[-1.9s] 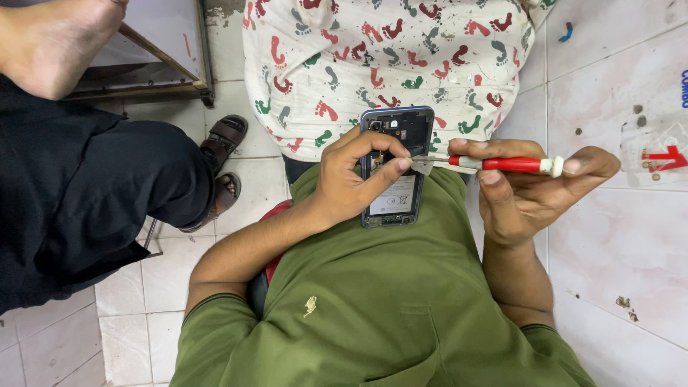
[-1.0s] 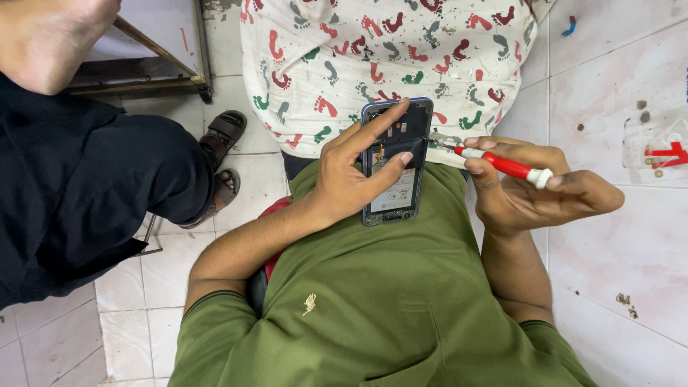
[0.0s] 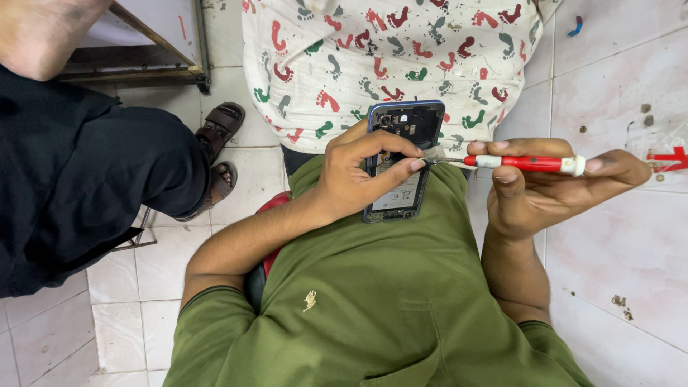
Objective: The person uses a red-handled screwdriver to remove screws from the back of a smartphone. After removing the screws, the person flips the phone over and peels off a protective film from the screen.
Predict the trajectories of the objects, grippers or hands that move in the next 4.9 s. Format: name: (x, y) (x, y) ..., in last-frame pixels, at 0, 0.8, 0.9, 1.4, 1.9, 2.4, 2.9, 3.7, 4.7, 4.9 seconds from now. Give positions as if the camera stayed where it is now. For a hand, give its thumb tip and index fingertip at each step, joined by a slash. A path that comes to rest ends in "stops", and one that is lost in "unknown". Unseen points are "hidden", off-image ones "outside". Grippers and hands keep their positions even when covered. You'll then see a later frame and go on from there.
red-handled screwdriver: (515, 162) (514, 167) (521, 163) (512, 154) (478, 165) (479, 168) (463, 160) (511, 164) (497, 171) (506, 175)
left hand: (415, 164)/(412, 154) (417, 167)/(423, 135) (417, 166)/(420, 120) (416, 162)/(419, 108) (404, 145)/(407, 104) (401, 148)/(382, 81) (397, 143)/(374, 73) (417, 165)/(416, 145) (396, 155)/(400, 152) (403, 151)/(400, 150)
right hand: (502, 163)/(579, 165) (496, 163)/(581, 173) (500, 160)/(586, 175) (494, 150)/(574, 165) (451, 163)/(532, 183) (448, 155)/(531, 185) (444, 157)/(514, 175) (495, 163)/(566, 170) (483, 174)/(554, 178) (493, 176)/(567, 179)

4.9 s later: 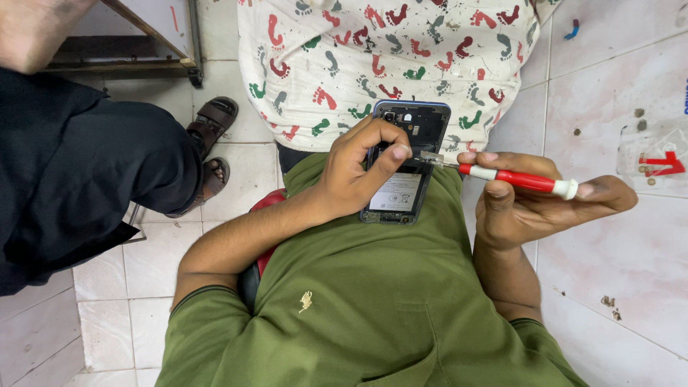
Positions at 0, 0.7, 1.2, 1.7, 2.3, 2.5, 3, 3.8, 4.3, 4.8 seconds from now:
opened blue smartphone: (402, 163) (403, 164) (406, 164) (408, 164) (405, 166) (401, 165) (401, 167) (403, 165) (445, 169) (363, 154)
red-handled screwdriver: (509, 177) (507, 182) (511, 173) (536, 161) (499, 157) (502, 151) (496, 151) (513, 143) (531, 109) (519, 162)
left hand: (404, 150)/(401, 149) (412, 158)/(412, 149) (419, 165)/(423, 131) (420, 172)/(412, 98) (409, 155)/(405, 96) (401, 150)/(393, 92) (399, 153)/(380, 83) (408, 154)/(393, 81) (398, 216)/(426, 179) (369, 100)/(372, 78)
right hand: (495, 177)/(569, 183) (495, 181)/(559, 196) (495, 172)/(579, 181) (514, 150)/(592, 187) (481, 139)/(560, 170) (480, 143)/(563, 169) (459, 159)/(553, 174) (491, 137)/(572, 157) (542, 107)/(576, 73) (531, 159)/(568, 121)

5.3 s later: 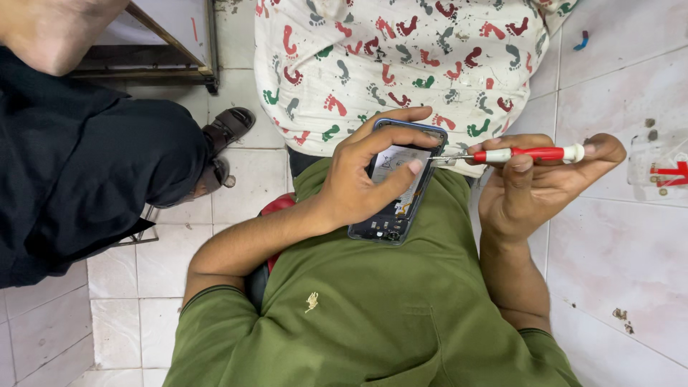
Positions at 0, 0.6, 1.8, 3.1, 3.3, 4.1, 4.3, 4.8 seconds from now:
red-handled screwdriver: (521, 155) (520, 171) (509, 189) (511, 184) (500, 181) (484, 188) (467, 196) (472, 186)
left hand: (414, 167)/(423, 144) (427, 182)/(428, 167) (421, 167)/(414, 165) (420, 172)/(422, 107) (414, 167)/(418, 102) (416, 147)/(415, 91) (415, 148)/(413, 91) (414, 150)/(409, 89)
right hand: (522, 148)/(572, 145) (517, 171)/(579, 163) (496, 188)/(574, 184) (491, 181)/(569, 184) (484, 182)/(544, 191) (450, 174)/(544, 204) (452, 179)/(519, 204) (448, 181)/(514, 175)

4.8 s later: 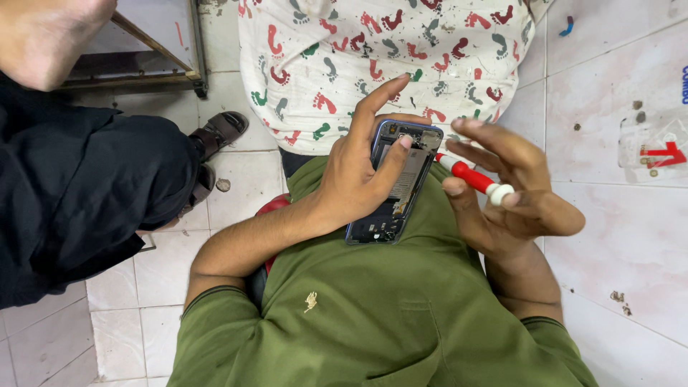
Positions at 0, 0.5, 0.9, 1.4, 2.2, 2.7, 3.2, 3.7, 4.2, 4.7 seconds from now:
opened blue smartphone: (394, 183) (400, 179) (404, 175) (403, 175) (408, 178) (408, 179) (403, 176) (404, 175) (399, 174) (396, 175)
red-handled screwdriver: (464, 172) (476, 165) (474, 164) (482, 162) (519, 153) (529, 171) (512, 186) (511, 170) (468, 177) (465, 149)
left hand: (405, 140)/(396, 79) (411, 140)/(395, 82) (413, 137)/(405, 82) (413, 135)/(408, 88) (431, 168)/(432, 156) (427, 165)/(429, 156) (425, 158)/(423, 152) (420, 151)/(419, 95) (405, 146)/(389, 77) (396, 145)/(382, 78)
right hand: (440, 169)/(505, 158) (437, 161)/(522, 169) (455, 164)/(484, 146) (468, 164)/(519, 154) (517, 158)/(577, 140) (529, 158)/(600, 149) (492, 190)/(596, 163) (485, 181)/(568, 157) (437, 176)/(457, 154) (433, 151)/(522, 161)

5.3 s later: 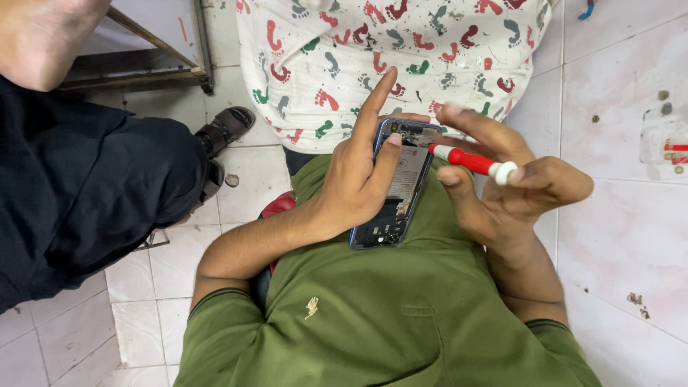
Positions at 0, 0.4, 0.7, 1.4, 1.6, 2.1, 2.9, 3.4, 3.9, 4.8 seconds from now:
red-handled screwdriver: (460, 158) (470, 161) (467, 164) (516, 142) (517, 148) (528, 149) (533, 183) (527, 160) (481, 149) (446, 145)
left hand: (396, 138)/(384, 77) (395, 136)/(388, 72) (392, 137)/(383, 76) (411, 157)/(409, 130) (421, 170)/(421, 155) (419, 169)/(416, 161) (416, 161)/(418, 151) (417, 156)/(420, 134) (404, 147)/(367, 69) (391, 137)/(362, 67)
right hand: (446, 165)/(519, 168) (439, 152)/(526, 168) (424, 152)/(497, 150) (493, 147)/(605, 122) (498, 145)/(605, 117) (511, 153)/(619, 137) (508, 180)/(654, 202) (509, 156)/(638, 156) (455, 144)/(549, 158) (427, 149)/(459, 121)

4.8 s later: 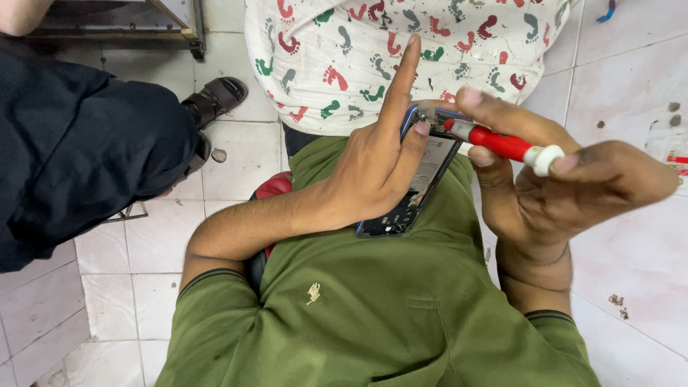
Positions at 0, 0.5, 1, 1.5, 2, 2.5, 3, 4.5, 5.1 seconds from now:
red-handled screwdriver: (485, 139) (476, 144) (453, 149) (459, 148) (536, 125) (536, 146) (565, 184) (550, 208) (551, 186)
left hand: (422, 126)/(403, 48) (418, 127)/(398, 50) (411, 129)/(389, 46) (412, 132)/(394, 52) (428, 138)/(424, 89) (437, 159)/(440, 142) (438, 156)/(438, 144) (436, 161)/(438, 154) (437, 159)/(438, 103)
right hand: (460, 142)/(506, 114) (455, 136)/(551, 150) (440, 135)/(514, 150) (431, 145)/(480, 122) (511, 133)/(649, 113) (528, 143)/(651, 138) (551, 189)/outside (532, 218)/(519, 191) (532, 183)/(557, 169)

